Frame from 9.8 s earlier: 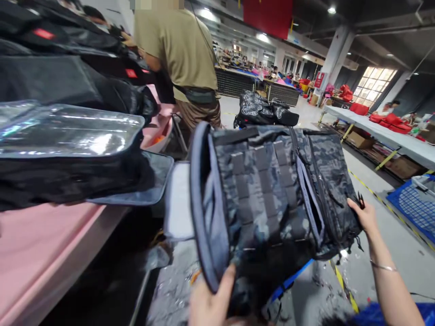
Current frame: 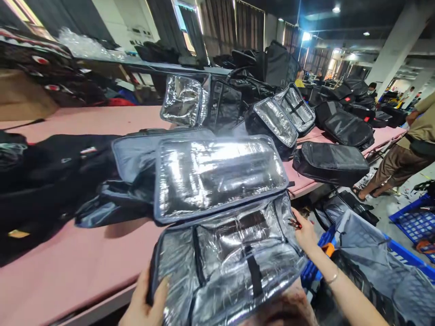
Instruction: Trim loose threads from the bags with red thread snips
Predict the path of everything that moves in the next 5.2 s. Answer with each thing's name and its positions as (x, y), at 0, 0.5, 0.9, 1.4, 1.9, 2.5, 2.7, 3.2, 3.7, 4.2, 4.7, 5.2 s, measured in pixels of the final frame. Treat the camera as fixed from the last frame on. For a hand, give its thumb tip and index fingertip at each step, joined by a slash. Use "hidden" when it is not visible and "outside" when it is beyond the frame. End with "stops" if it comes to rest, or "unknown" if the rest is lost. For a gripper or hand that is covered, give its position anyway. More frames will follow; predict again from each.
red thread snips: (296, 225) (302, 231) (310, 232) (272, 228) (278, 222) (277, 226) (271, 228) (269, 227) (272, 227) (277, 202) (267, 196) (265, 197)
black bag with silver foil lining: (224, 226) (230, 220) (227, 226) (228, 224) (228, 222) (230, 223) (231, 224) (232, 223) (232, 222) (234, 216) stops
right hand: (300, 226)/(293, 208) (303, 237)/(295, 215) (310, 237)/(304, 220) (269, 229)/(269, 224) (272, 223)/(274, 219) (274, 225)/(273, 223) (267, 229)/(267, 225) (265, 228)/(266, 224) (267, 227)/(266, 224) (276, 201)/(271, 200) (268, 199)/(266, 193) (270, 200)/(264, 201)

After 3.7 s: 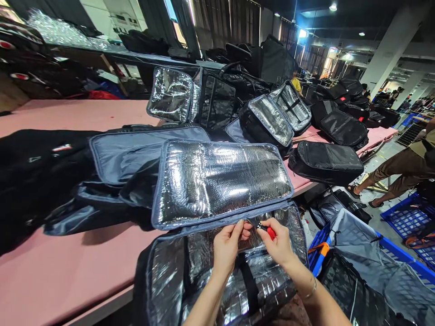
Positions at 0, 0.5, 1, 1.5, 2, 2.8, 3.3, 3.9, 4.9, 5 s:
red thread snips: (267, 230) (272, 204) (262, 198) (260, 199) (254, 201) (271, 200) (266, 205) (279, 201) (265, 207) (258, 212)
black bag with silver foil lining: (224, 226) (226, 220) (225, 219) (226, 219) (226, 217) (222, 216) (215, 220) stops
left hand: (244, 220)/(249, 224) (244, 213)/(246, 210) (240, 204)/(239, 211) (240, 205)/(239, 212) (239, 205)/(240, 212) (235, 221)/(238, 218) (248, 218)/(248, 223) (247, 219)/(248, 223) (237, 249)/(238, 242) (228, 241)/(230, 237)
right hand: (261, 231)/(261, 227) (271, 203)/(266, 201) (263, 201)/(261, 195) (264, 202)/(259, 203) (256, 201)/(253, 200) (272, 203)/(263, 204) (259, 211)/(256, 207) (263, 211)/(258, 210) (246, 213)/(240, 206) (244, 214)/(235, 210)

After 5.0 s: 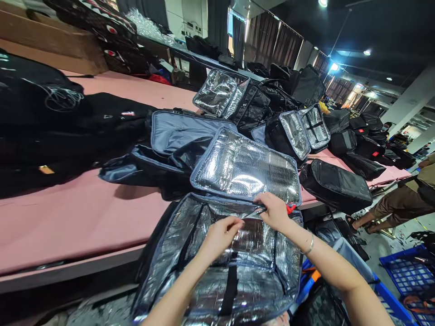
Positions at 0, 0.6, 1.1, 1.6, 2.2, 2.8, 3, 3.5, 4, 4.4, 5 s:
red thread snips: (273, 210) (261, 198) (275, 202) (270, 206) (267, 214) (265, 215) (264, 215) (250, 223) (250, 225) (255, 218) (250, 220)
left hand: (243, 228)/(245, 225) (246, 206)/(245, 210) (240, 210)/(240, 213) (238, 205)/(241, 211) (241, 205)/(241, 208) (240, 206)/(240, 208) (240, 206)/(240, 208) (237, 207)/(237, 210) (237, 205)/(237, 206) (236, 201)/(236, 204) (236, 204)/(235, 208)
right hand: (261, 208)/(255, 202) (254, 202)/(255, 204) (256, 205)/(252, 203) (257, 204)/(256, 201) (256, 208)/(255, 207) (255, 209)/(253, 208) (256, 209)/(253, 208) (245, 205)/(246, 213) (243, 209)/(244, 216) (251, 215)/(250, 215) (246, 215)/(246, 216)

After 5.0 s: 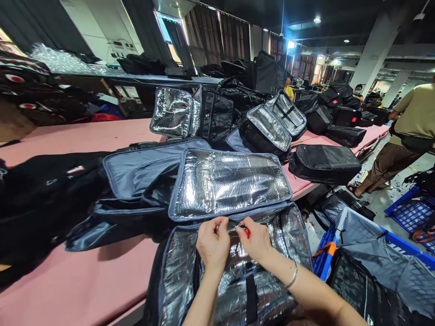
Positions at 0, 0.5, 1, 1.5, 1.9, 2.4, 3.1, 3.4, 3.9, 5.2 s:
red thread snips: (245, 231) (244, 219) (240, 208) (239, 207) (246, 209) (244, 206) (253, 209) (247, 201) (248, 206) (235, 206)
left hand: (224, 222)/(226, 226) (213, 226)/(215, 231) (213, 229)/(209, 226) (220, 228)/(222, 231) (221, 225)/(222, 228) (217, 228)/(221, 235) (228, 218)/(229, 222) (230, 221)/(230, 224) (231, 220)/(230, 223) (213, 210)/(212, 216)
right hand: (240, 228)/(240, 228) (241, 221)/(240, 216) (232, 210)/(233, 211) (231, 212)/(234, 207) (240, 210)/(238, 211) (236, 208)/(234, 208) (238, 206)/(241, 209) (238, 205)/(239, 198) (243, 208)/(241, 210) (237, 204)/(235, 205)

